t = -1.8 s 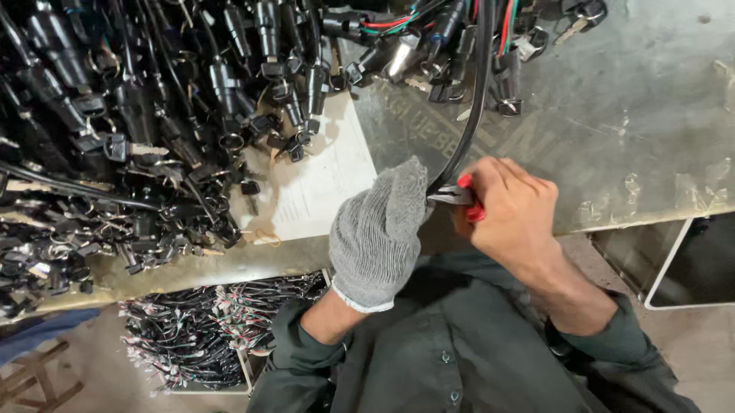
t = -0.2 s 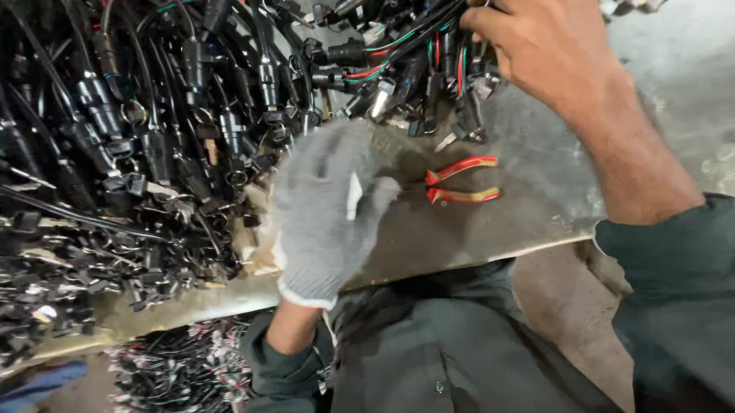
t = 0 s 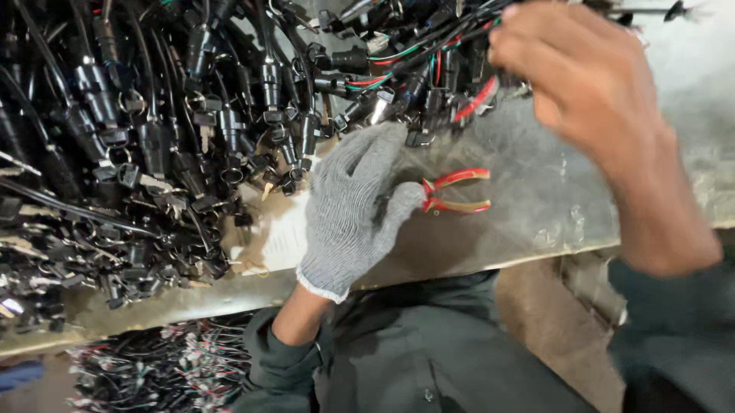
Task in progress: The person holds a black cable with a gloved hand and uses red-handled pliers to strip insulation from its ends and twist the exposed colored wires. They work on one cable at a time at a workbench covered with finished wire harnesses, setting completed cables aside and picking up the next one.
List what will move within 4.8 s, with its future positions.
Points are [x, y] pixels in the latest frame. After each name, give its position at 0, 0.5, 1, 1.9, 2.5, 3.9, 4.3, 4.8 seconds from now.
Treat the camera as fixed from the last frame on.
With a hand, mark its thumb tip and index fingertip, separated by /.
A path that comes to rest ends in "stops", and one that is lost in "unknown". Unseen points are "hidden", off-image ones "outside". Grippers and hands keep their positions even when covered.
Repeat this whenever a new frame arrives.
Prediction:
red and yellow pliers: [442, 193] [442, 193] [442, 193] [442, 193] [442, 193] [442, 193] [442, 193] [478, 182]
black cable with key switch: [488, 86] [477, 182] [363, 261] [518, 245] [322, 231] [299, 254] [343, 134] [434, 176]
left hand: [426, 187]/[399, 121] [435, 265]/[443, 246] [370, 246]/[364, 216] [443, 277]/[443, 255] [392, 238]/[368, 204] [399, 268]/[397, 257] [372, 211]/[366, 182] [393, 246]/[407, 219]
right hand: [529, 72]/[508, 61] [459, 196]/[434, 198] [385, 278]/[399, 265] [692, 174]/[600, 178] [421, 234]/[416, 204] [396, 276]/[374, 264] [391, 249]/[412, 184] [464, 210]/[470, 212]

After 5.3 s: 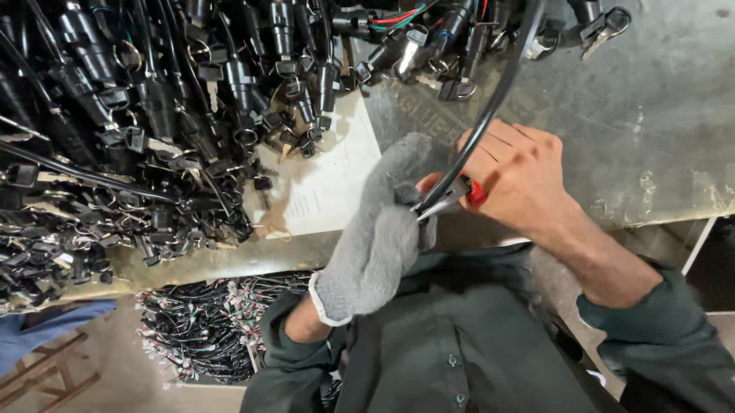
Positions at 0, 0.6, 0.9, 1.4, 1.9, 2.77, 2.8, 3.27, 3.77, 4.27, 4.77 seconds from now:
red and yellow pliers: [465, 193] [465, 195] [475, 208] [464, 203] [485, 217] [494, 213] [493, 214] [496, 130] stops
black cable with key switch: [482, 126] [505, 143] [499, 141] [490, 133] [544, 162] [545, 155] [544, 156] [152, 69] [152, 69] [152, 69] hidden
black cable with key switch: hidden hidden hidden hidden hidden hidden hidden hidden hidden [463, 43] [454, 125]
left hand: [413, 232]/[408, 160] [438, 233]/[414, 176] [424, 226]/[411, 183] [422, 236]/[403, 163] [458, 273]/[463, 189] [455, 268]/[463, 181] [451, 266]/[459, 180] [245, 122]/[167, 79] [423, 169]/[411, 113] [425, 167]/[388, 105] [442, 220]/[442, 194]
right hand: [429, 184]/[470, 167] [443, 198]/[459, 183] [466, 208]/[475, 189] [441, 200]/[470, 185] [422, 204]/[463, 195] [451, 215]/[471, 193] [457, 217]/[471, 193] [495, 83]/[521, 37] outside [526, 18]/[495, 17] [465, 139]/[432, 142]

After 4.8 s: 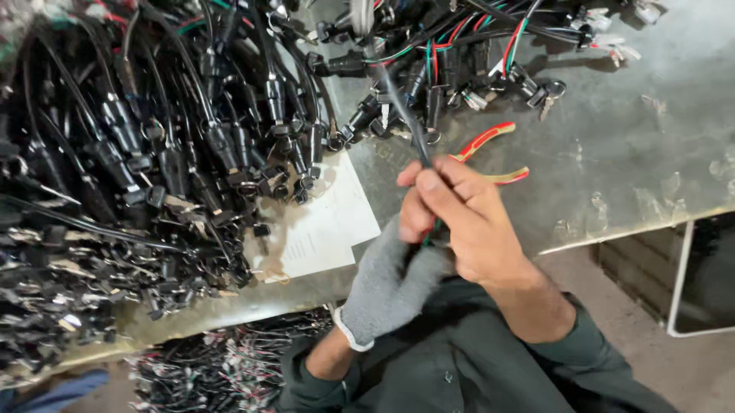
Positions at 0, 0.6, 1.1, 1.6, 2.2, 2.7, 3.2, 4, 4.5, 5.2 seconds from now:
red and yellow pliers: [473, 153] [473, 153] [473, 153] [473, 153] [473, 153] [473, 153] [473, 153] [473, 153] [473, 153] [485, 176]
black cable with key switch: [427, 166] [390, 243] [424, 264] [500, 304] [310, 206] [307, 249] [306, 192] [321, 220] [369, 157] [440, 153]
left hand: [428, 252]/[426, 228] [324, 230]/[358, 221] [419, 293]/[422, 286] [470, 330]/[472, 316] [379, 219]/[381, 204] [410, 244]/[386, 184] [400, 228]/[398, 197] [410, 260]/[415, 240] [417, 226]/[427, 218] [394, 224]/[410, 202]
right hand: [437, 177]/[410, 182] [411, 267]/[416, 251] [446, 323]/[435, 289] outside/[609, 309] [413, 233]/[420, 203] [441, 232]/[427, 204] [432, 220]/[431, 185] [414, 245]/[410, 238] [425, 240]/[412, 211] [470, 197]/[491, 162]

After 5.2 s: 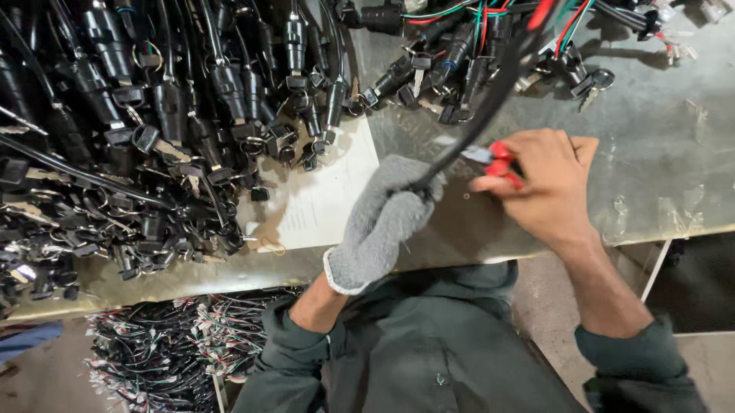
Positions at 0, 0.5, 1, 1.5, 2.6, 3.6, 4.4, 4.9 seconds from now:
red and yellow pliers: [500, 164] [467, 212] [461, 211] [477, 221] [483, 230] [485, 162] stops
black cable with key switch: [471, 132] [538, 170] [508, 158] [524, 156] [542, 196] hidden hidden hidden
black cable with key switch: hidden hidden hidden hidden hidden [481, 180] [386, 242] [563, 301]
left hand: [410, 203]/[428, 182] [421, 246]/[424, 204] [448, 253]/[428, 179] [430, 231]/[425, 187] [440, 269]/[442, 203] [436, 241]/[439, 215] [382, 247]/[390, 237] [522, 340]/[529, 323]
right hand: [478, 185]/[506, 151] [448, 216]/[461, 193] [451, 212]/[450, 188] [466, 218]/[479, 203] [444, 220]/[462, 197] [481, 196]/[440, 156] [392, 258]/[416, 250] outside/[666, 286]

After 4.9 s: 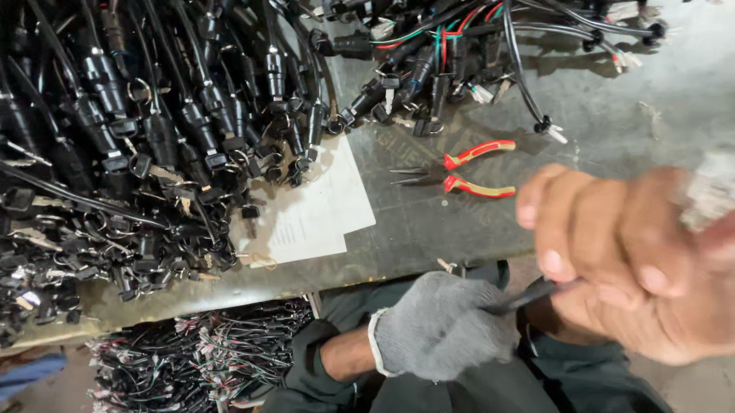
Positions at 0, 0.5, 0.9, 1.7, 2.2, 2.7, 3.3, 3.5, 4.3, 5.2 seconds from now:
red and yellow pliers: [454, 173] [454, 173] [454, 173] [454, 173] [454, 173] [454, 173] [454, 173] [457, 176] [442, 221] [450, 237]
black cable with key switch: [534, 295] [382, 137] [330, 224] [318, 178] [364, 147] [355, 235] [386, 132] [412, 140] [457, 172] [459, 168]
left hand: [504, 338]/[512, 322] [374, 208]/[394, 182] [405, 235]/[393, 201] [406, 225]/[398, 189] [418, 228]/[396, 186] [418, 276]/[424, 259] [399, 212]/[391, 175] [399, 220]/[407, 202] [391, 262]/[386, 220] [400, 250]/[401, 205]
right hand: [717, 241]/[614, 271] [417, 211]/[410, 196] [429, 225]/[426, 189] [414, 227]/[413, 195] [421, 223]/[409, 213] [421, 264]/[399, 257] [411, 233]/[445, 169] [437, 207]/[466, 159] [422, 214]/[443, 199] [439, 245]/[451, 226]

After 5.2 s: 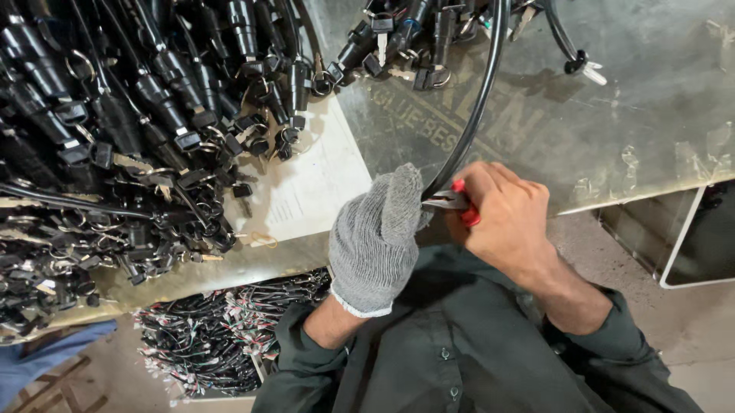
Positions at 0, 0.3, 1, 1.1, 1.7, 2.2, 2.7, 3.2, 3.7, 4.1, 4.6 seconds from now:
red and yellow pliers: [463, 202] [454, 195] [458, 192] [466, 198] [460, 149] [464, 134] stops
black cable with key switch: [471, 126] [468, 117] [469, 123] [490, 140] [258, 147] [57, 9] [57, 9] [57, 9] [57, 9] [57, 9] hidden
black cable with key switch: [551, 17] [551, 17] [551, 17] [551, 17] [551, 17] [515, 109] [491, 170] [380, 250] [323, 249] [552, 279] [346, 145]
left hand: [409, 218]/[406, 172] [416, 217]/[407, 151] [431, 216]/[405, 141] [444, 242]/[436, 158] [319, 213]/[271, 134] [390, 146]/[341, 87] [457, 228]/[455, 200] [308, 172]/[353, 183] [369, 249]/[396, 231] [509, 304]/[528, 267] [391, 174]/[395, 155]
right hand: [451, 209]/[465, 189] [437, 202]/[451, 177] [437, 191]/[460, 171] [437, 187]/[461, 179] [447, 178]/[476, 131] [646, 34]/[632, 35] [530, 150]/[502, 138] [393, 264]/[405, 244] [414, 227]/[434, 173] outside [416, 188]/[405, 156]

